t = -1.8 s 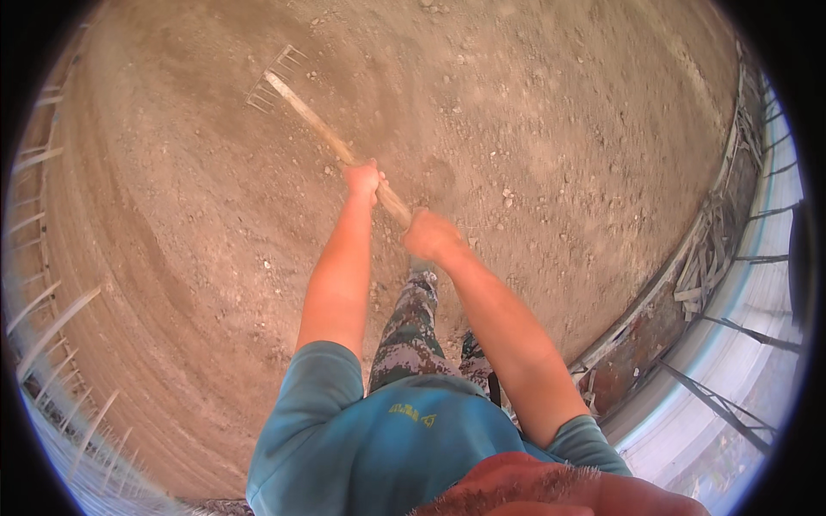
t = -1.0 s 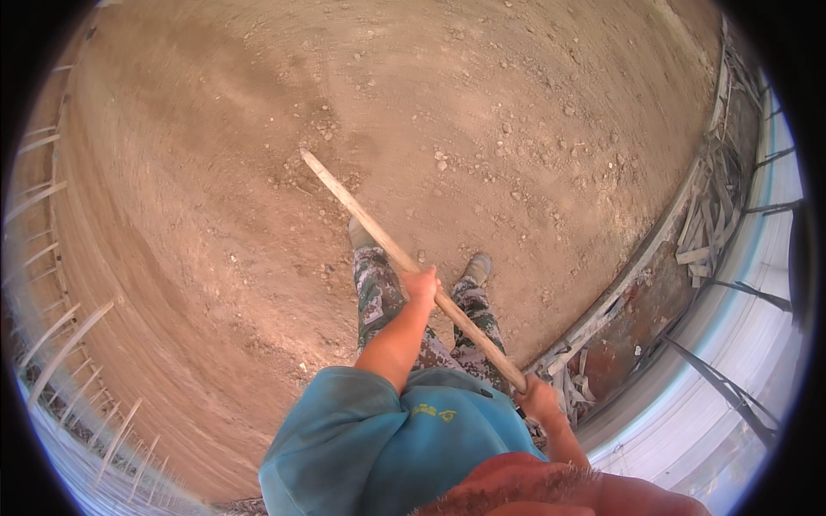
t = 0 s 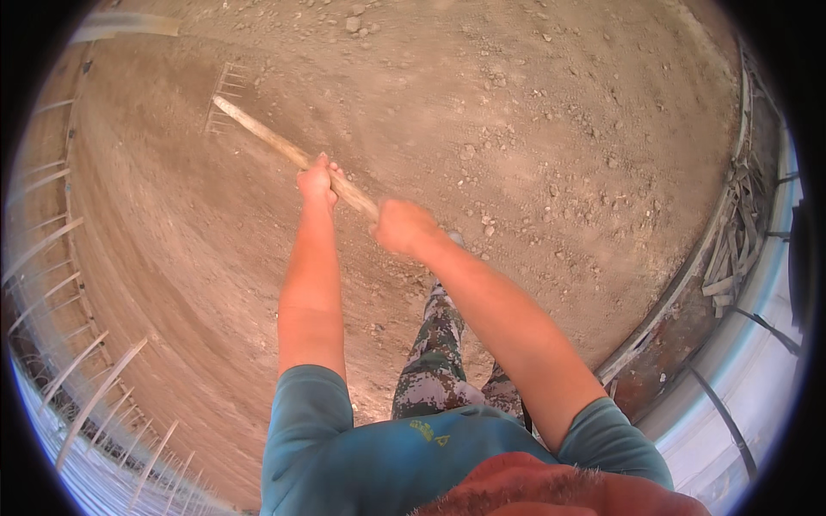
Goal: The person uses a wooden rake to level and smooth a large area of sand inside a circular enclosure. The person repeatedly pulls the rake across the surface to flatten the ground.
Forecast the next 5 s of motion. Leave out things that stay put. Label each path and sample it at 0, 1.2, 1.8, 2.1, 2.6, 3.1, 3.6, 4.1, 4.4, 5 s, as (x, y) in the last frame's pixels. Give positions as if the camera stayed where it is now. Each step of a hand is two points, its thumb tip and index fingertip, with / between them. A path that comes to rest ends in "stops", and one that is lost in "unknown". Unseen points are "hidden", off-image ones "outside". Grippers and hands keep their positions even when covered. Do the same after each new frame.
wooden-handled rake: (297, 156) (514, 351) (515, 382) (501, 384) (516, 408) (522, 430) (384, 399) (341, 394) (377, 406) (485, 437)
left hand: (326, 157)/(325, 161) (518, 345)/(507, 344) (521, 369)/(515, 371) (502, 364)/(497, 365) (519, 394)/(514, 397) (539, 449)/(534, 448) (408, 383)/(405, 382) (371, 380)/(362, 377) (408, 389)/(398, 387) (505, 435)/(491, 433)
right hand: (385, 233)/(390, 224) (569, 455)/(576, 445) (556, 476)/(564, 471) (537, 484)/(544, 480) (540, 493)/(544, 490) outside (469, 463)/(476, 454) (414, 454)/(419, 445) (470, 481)/(477, 475) (544, 501)/(549, 497)

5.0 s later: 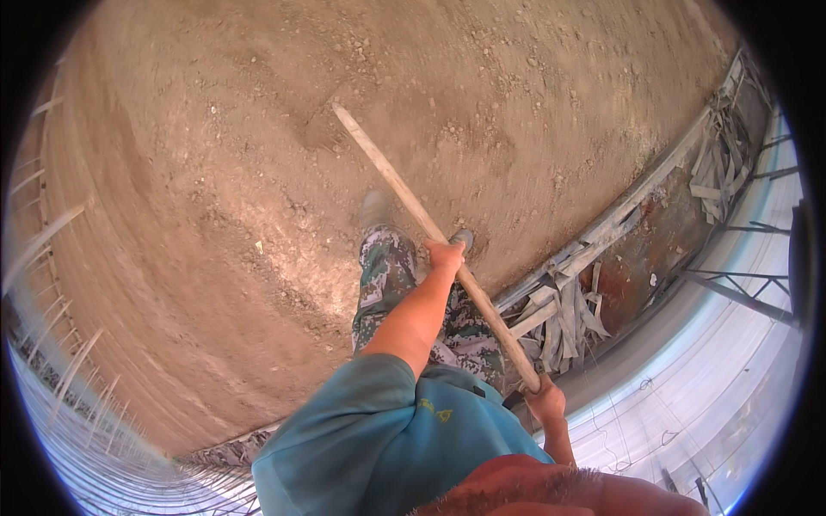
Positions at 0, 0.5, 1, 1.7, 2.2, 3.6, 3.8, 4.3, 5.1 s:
wooden-handled rake: (429, 226) (411, 247) (377, 254) (400, 345) (414, 334) (355, 216) (310, 157) (315, 144) (421, 258)
left hand: (461, 239)/(437, 238) (443, 268)/(436, 270) (398, 268)/(388, 263) (411, 359)/(407, 363) (421, 354)/(415, 356) (372, 222)/(366, 227) (335, 156)/(329, 160) (348, 144)/(347, 154) (429, 254)/(421, 263)
right hand: (529, 389)/(537, 382) (491, 422)/(497, 419) (428, 429)/(435, 426) (394, 474)/(398, 475) (366, 454)/(371, 455) (383, 389)/(393, 385) (359, 311)/(376, 305) (347, 249)/(362, 246) (421, 429)/(438, 421)

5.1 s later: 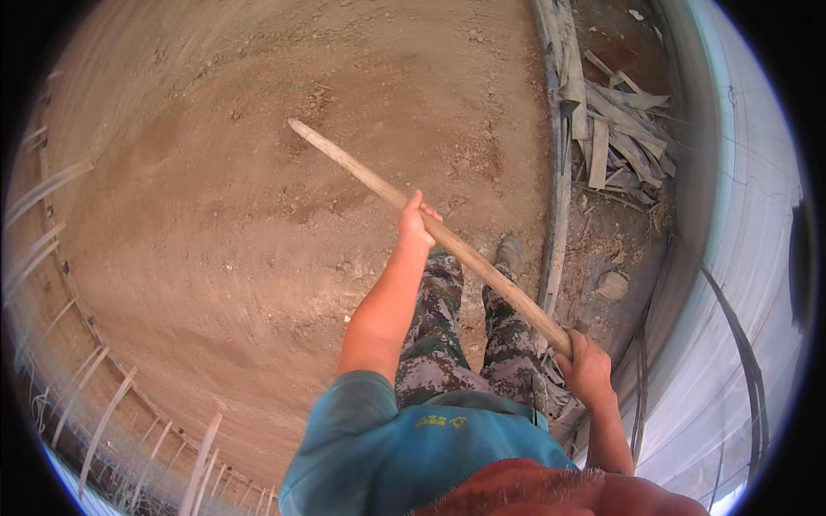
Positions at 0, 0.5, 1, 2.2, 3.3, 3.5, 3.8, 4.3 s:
wooden-handled rake: (392, 196) (488, 229) (485, 165) (487, 273) (484, 303) (481, 323) (475, 299) (480, 211)
left hand: (416, 189)/(418, 202) (511, 246)/(506, 258) (500, 177)/(495, 183) (505, 289)/(503, 298) (508, 322)/(503, 329) (503, 345)/(498, 347) (498, 323)/(491, 326) (498, 238)/(485, 236)
right hand: (557, 357)/(570, 333) (529, 422)/(544, 411) (497, 375)/(512, 365) (511, 422)/(517, 420) (511, 436)/(516, 434) (508, 458)/(514, 457) (506, 441)/(512, 440) (485, 378)/(497, 377)

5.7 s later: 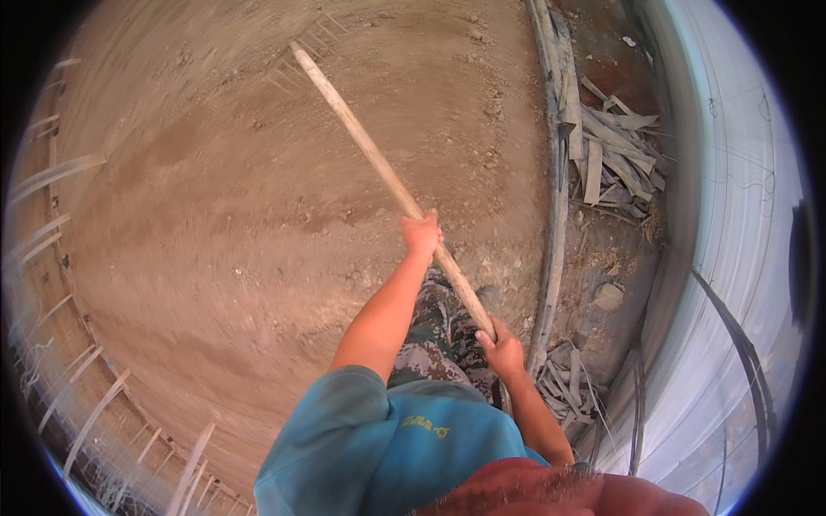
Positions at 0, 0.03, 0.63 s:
wooden-handled rake: (403, 197) (403, 200) (425, 252)
left hand: (433, 210)/(428, 218) (430, 212)/(426, 220) (462, 262)/(458, 269)
right hand: (478, 333)/(490, 318) (473, 336)/(486, 320) (503, 385)/(512, 367)

